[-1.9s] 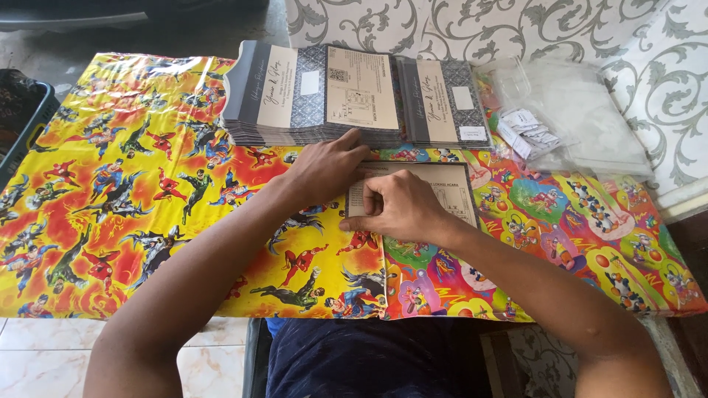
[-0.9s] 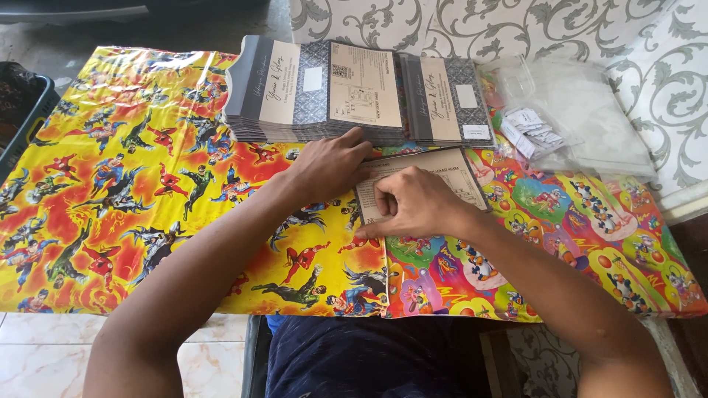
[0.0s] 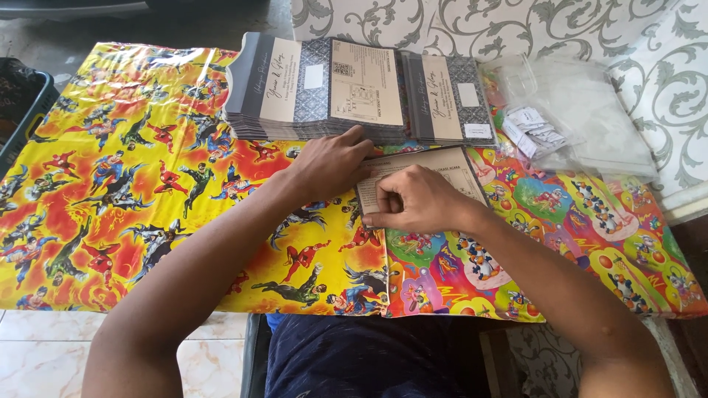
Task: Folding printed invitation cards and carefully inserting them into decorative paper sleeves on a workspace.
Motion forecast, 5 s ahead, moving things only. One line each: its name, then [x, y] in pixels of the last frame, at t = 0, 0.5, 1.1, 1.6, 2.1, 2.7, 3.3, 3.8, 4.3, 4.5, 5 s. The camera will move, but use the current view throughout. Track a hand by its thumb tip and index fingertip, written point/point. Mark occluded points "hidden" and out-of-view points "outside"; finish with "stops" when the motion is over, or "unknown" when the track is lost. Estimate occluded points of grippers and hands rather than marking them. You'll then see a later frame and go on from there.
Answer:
folded grey and beige invitation card: [420, 186] [420, 185] [419, 187] [416, 187] [419, 187] [445, 210] stops
left hand: [371, 168]/[371, 156] [372, 168]/[373, 155] [373, 169]/[374, 155] [377, 170]/[375, 155] [378, 170]/[381, 149] [397, 200]/[386, 188] [375, 212]/[379, 203] [367, 213]/[371, 206] [368, 211]/[378, 208] stops
right hand: [365, 222]/[387, 217] [366, 231]/[387, 209] [373, 227]/[406, 209] [481, 213]/[486, 190] [477, 170]/[484, 162] [431, 157]/[454, 160] [423, 175]/[445, 177] [380, 184]/[413, 193] [376, 187]/[413, 191] [404, 170]/[444, 174] [473, 147]/[501, 153]

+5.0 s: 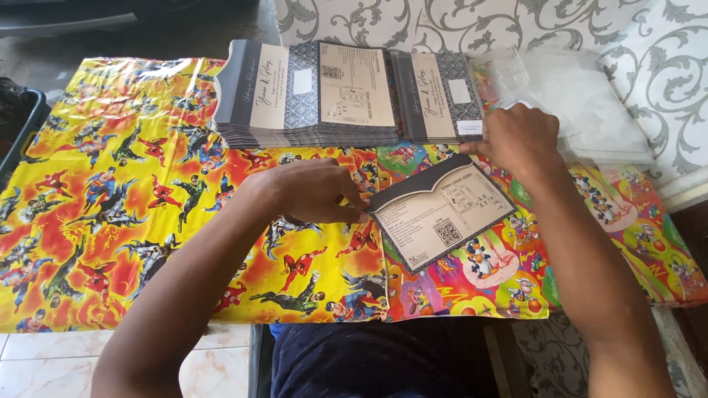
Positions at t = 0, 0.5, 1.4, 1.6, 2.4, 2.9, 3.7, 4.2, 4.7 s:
right hand: [466, 145]/[495, 149] [466, 146]/[492, 151] [378, 178]/[412, 186] [371, 187]/[403, 192] [368, 186]/[405, 194] [420, 161]/[457, 177] [468, 142]/[498, 153] [453, 153]/[481, 173] [385, 180]/[415, 200]

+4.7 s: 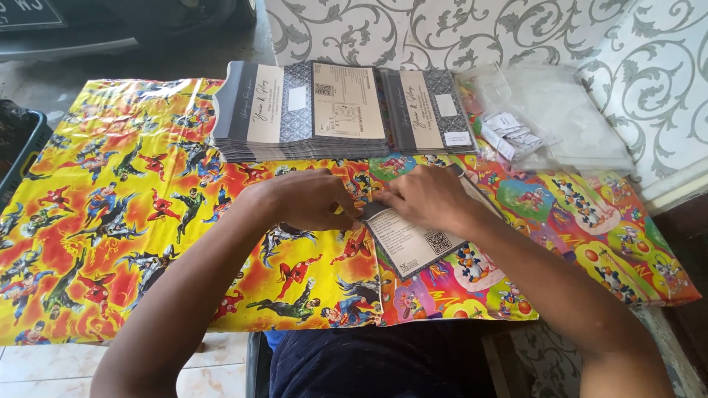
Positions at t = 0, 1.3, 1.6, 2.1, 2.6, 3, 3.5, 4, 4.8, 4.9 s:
folded grey and beige invitation card: [428, 220] [430, 220] [430, 221] [429, 221] [429, 221] [430, 220] [430, 222] [407, 192] [405, 204] [405, 205]
left hand: [358, 222]/[368, 218] [360, 219]/[367, 214] [363, 220]/[368, 213] [361, 220]/[366, 213] [361, 220]/[368, 213] [361, 221]/[368, 215] [360, 220]/[366, 214] [381, 175]/[379, 168] [412, 268]/[404, 252] [411, 271]/[400, 253]
right hand: [377, 187]/[406, 206] [358, 197]/[393, 211] [359, 199]/[395, 211] [395, 184]/[431, 188] [436, 167]/[463, 169] [476, 153]/[483, 149] [426, 197]/[425, 176] [428, 166]/[435, 150] [435, 213]/[428, 202] [437, 220]/[429, 207]

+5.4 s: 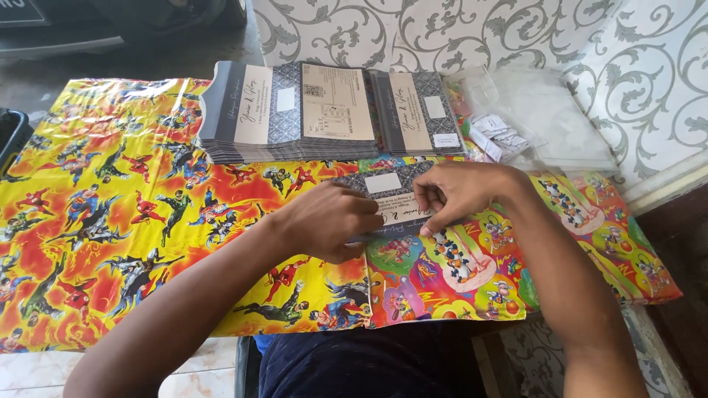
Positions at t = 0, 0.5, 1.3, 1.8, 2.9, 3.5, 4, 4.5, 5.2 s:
left hand: [367, 244]/[367, 234] [347, 228]/[351, 192] [343, 224]/[355, 198] [344, 207]/[357, 199] [342, 209]/[356, 200] [343, 211]/[353, 199] stops
right hand: [426, 237]/[429, 215] [420, 229]/[429, 216] [350, 235]/[388, 225] [344, 233]/[387, 226] [334, 234]/[381, 226] [357, 233]/[390, 220] [463, 223]/[472, 208] [471, 225]/[483, 212] [454, 226]/[468, 215]

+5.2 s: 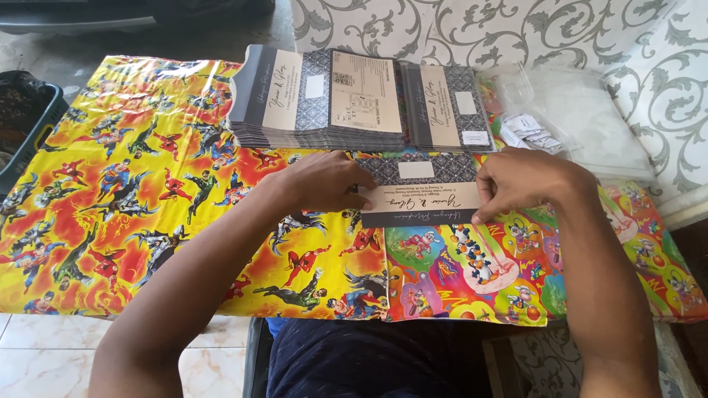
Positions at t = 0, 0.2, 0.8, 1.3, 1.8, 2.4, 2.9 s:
right hand: [480, 225]/[496, 215] [455, 213]/[480, 210] [497, 224]/[500, 200] [481, 227]/[487, 208] [452, 223]/[463, 210] [415, 222]/[436, 215] [362, 225]/[401, 224]

